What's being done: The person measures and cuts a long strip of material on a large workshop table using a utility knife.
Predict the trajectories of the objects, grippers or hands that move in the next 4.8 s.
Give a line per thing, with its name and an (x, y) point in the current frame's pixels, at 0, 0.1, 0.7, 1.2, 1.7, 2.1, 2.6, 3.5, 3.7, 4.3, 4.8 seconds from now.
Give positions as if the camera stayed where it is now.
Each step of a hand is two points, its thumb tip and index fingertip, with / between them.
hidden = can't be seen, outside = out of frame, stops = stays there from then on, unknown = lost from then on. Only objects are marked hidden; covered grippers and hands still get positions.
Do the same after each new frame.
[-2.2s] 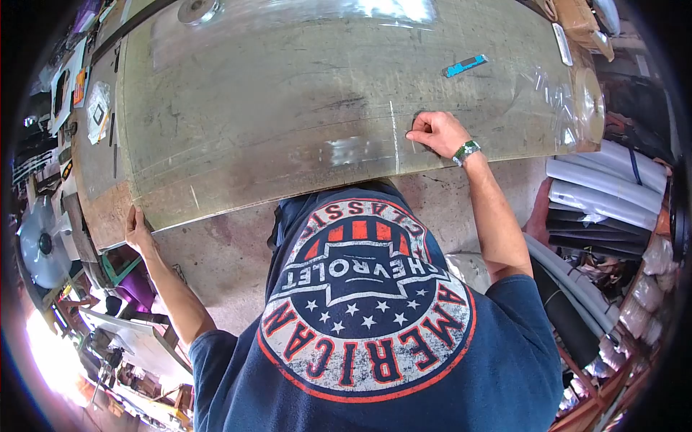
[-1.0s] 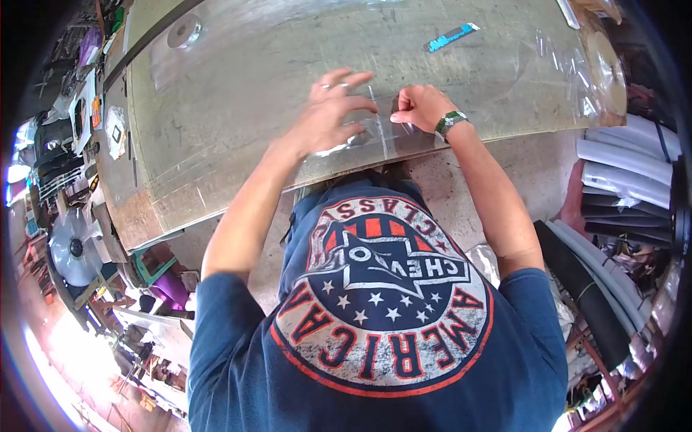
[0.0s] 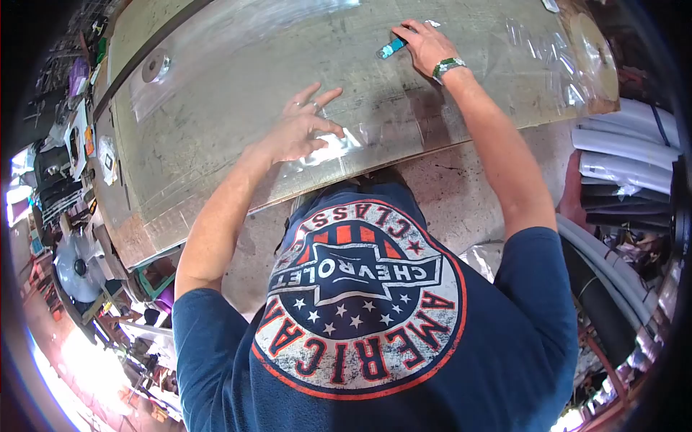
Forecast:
blue utility knife: (407, 40) (406, 40) (449, 56) (386, 183) (354, 167) (345, 166) (400, 144) (374, 101) stops
clear plastic strip: (243, 178) (241, 179) (262, 178) (249, 179) (248, 179) (248, 181) (258, 177) (232, 188) (235, 184) (251, 77) (265, 73)
left hand: (322, 149)/(341, 135) (321, 148)/(339, 134) (321, 147)/(338, 136) (319, 144)/(338, 134) (319, 144)/(338, 133) (318, 144)/(339, 133) (313, 140)/(335, 132) (278, 151)/(275, 143) (258, 151)/(254, 137) (131, 134)/(132, 133) (133, 112)/(133, 111)
right hand: (414, 43)/(398, 29) (412, 46)/(400, 36) (425, 53)/(433, 48) (368, 168)/(365, 163) (340, 157)/(340, 149) (330, 155)/(333, 151) (383, 133)/(392, 106) (297, 146)/(286, 117) (271, 141)/(275, 135) outside outside

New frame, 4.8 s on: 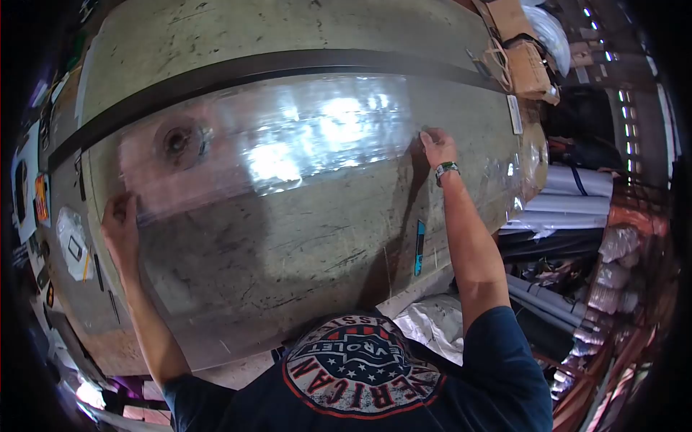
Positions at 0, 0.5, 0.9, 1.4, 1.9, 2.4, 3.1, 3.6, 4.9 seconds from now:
blue utility knife: (419, 247) (419, 247) (419, 247) (421, 243) (420, 246) (449, 192) (454, 173) stops
clear plastic strip: (281, 173) (281, 168) (277, 163) (282, 144) stops
clear plastic strip: hidden hidden hidden (453, 255) (460, 240) (453, 231) (308, 336) (224, 348) (245, 338)
left hand: (130, 200)/(126, 194) (137, 202)/(127, 199) (137, 202)/(122, 200) (400, 275)/(397, 255) (401, 259)/(401, 255) (391, 275)/(387, 275) (275, 341)/(260, 333) (168, 360)/(156, 355) (164, 356)/(155, 354)
right hand: (422, 134)/(425, 134) (420, 142)/(420, 135) (454, 187)/(458, 177) (413, 260)/(423, 254) (422, 248)/(426, 246) (457, 189)/(452, 194) (321, 336)/(313, 317) (301, 320)/(303, 318) (356, 299)/(361, 294)

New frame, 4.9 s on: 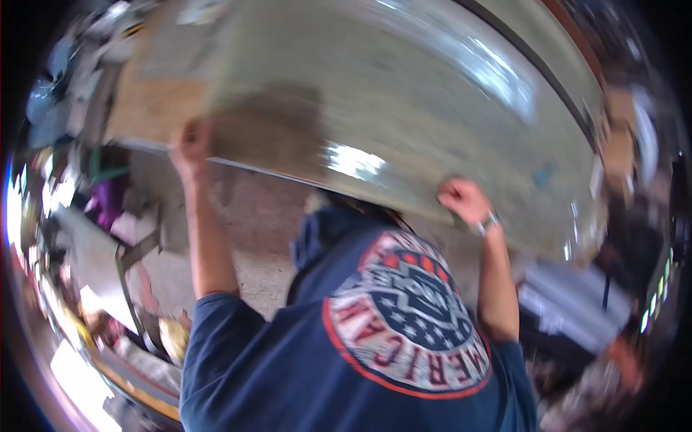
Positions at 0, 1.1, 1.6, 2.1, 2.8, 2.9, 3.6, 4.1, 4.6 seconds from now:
blue utility knife: (544, 174) (544, 174) (544, 174) (544, 174) (549, 186) (557, 175) (544, 251) (479, 238) (478, 235)
clear plastic strip: (319, 154) (376, 176) (382, 172) (413, 186) (434, 201) (430, 197) (393, 183) (383, 178) (382, 181)
left hand: (208, 124)/(198, 121) (201, 119)/(194, 116) (465, 204)/(483, 194) (469, 211)/(485, 213) (468, 212)/(484, 211) (467, 211)/(484, 211) stops
right hand: (442, 199)/(447, 199) (483, 214)/(490, 214) (481, 213)/(490, 209) (483, 214)/(490, 209) (554, 187)/(555, 183) (559, 185)/(562, 183) (553, 240)/(536, 237) (485, 228)/(484, 221) (485, 223)/(485, 217)

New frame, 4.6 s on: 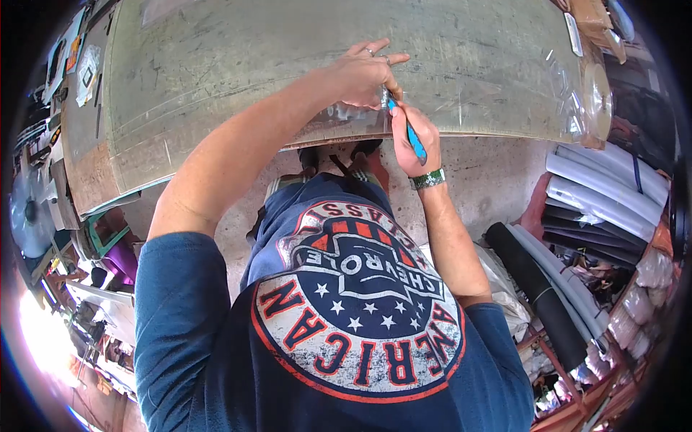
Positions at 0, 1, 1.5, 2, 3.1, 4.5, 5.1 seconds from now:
blue utility knife: (408, 131) (429, 87) (428, 84) (411, 76) (470, 56) (374, 111) (443, 60)
clear plastic strip: (249, 127) (255, 111) (258, 114) (241, 117) (239, 118) (240, 122) (238, 114)
left hand: (369, 106)/(399, 96) (330, 91)/(323, 80) (309, 102)/(293, 95) (335, 91)/(313, 75) (340, 84)/(325, 85) (326, 87)/(312, 87) (317, 75)/(314, 80)
right hand: (398, 110)/(398, 102) (439, 85)/(431, 57) (438, 83)/(429, 57) (419, 94)/(412, 67) (466, 38)/(460, 33) (370, 93)/(366, 84) (450, 65)/(453, 39)

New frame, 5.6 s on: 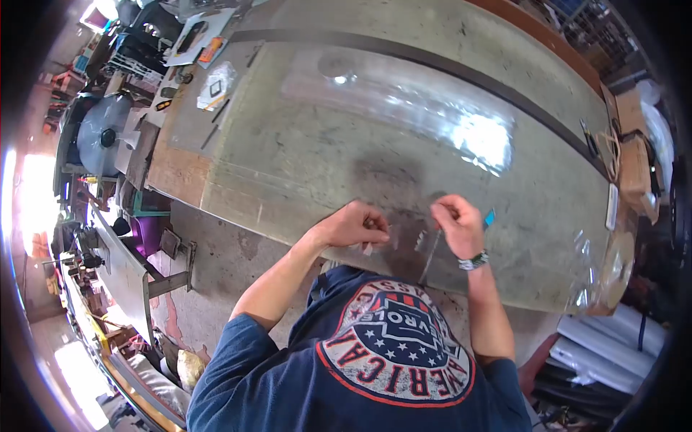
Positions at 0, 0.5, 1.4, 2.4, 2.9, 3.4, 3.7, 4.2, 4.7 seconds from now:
blue utility knife: (489, 220) (489, 220) (489, 220) (479, 231) (483, 223) (506, 195) stops
clear plastic strip: (324, 216) (336, 193) (391, 130) (403, 117) stops
clear plastic strip: hidden hidden hidden (504, 261) (516, 280) (491, 277) (372, 258) (282, 220) (265, 214)
left hand: (385, 241)/(383, 238) (367, 183)/(366, 181) (292, 86)/(285, 77) (377, 193)/(377, 176) (440, 253)/(444, 246) (389, 276)/(380, 269) (358, 262)/(357, 248) (228, 204)/(227, 190) (209, 191)/(202, 187)
right hand: (435, 207)/(433, 208) (412, 177)/(415, 182) (507, 151)/(511, 155) (468, 235)/(482, 242) (475, 239)/(479, 242) (486, 213)/(500, 204) (377, 271)/(382, 263) (344, 245)/(348, 241) (338, 237)/(342, 235)

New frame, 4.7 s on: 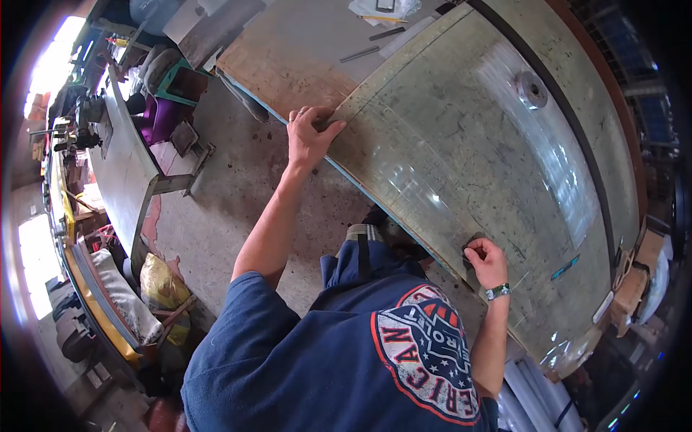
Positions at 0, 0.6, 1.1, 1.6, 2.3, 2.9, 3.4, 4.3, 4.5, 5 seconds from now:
blue utility knife: (564, 268) (564, 268) (564, 268) (564, 268) (564, 268) (564, 268) (564, 268) (558, 307) (535, 346) (501, 320)
clear plastic strip: (402, 189) (405, 182) (455, 239) (468, 250) (468, 248) (484, 257) (492, 267) (477, 262) (466, 250) (454, 237)
left hand: (341, 125)/(329, 113) (336, 115)/(331, 110) (322, 107)/(317, 101) (317, 105)/(315, 100) (306, 96)/(300, 92) (509, 292)/(517, 301) (506, 292)/(516, 300) stops
right hand: (467, 251)/(470, 249) (466, 251)/(468, 250) (503, 297)/(505, 296) (514, 300)/(517, 301) (515, 299)/(520, 301) (516, 299)/(520, 300) (549, 285)/(551, 281) (568, 307)/(557, 306) (546, 343)/(534, 338) (511, 319)/(509, 311)

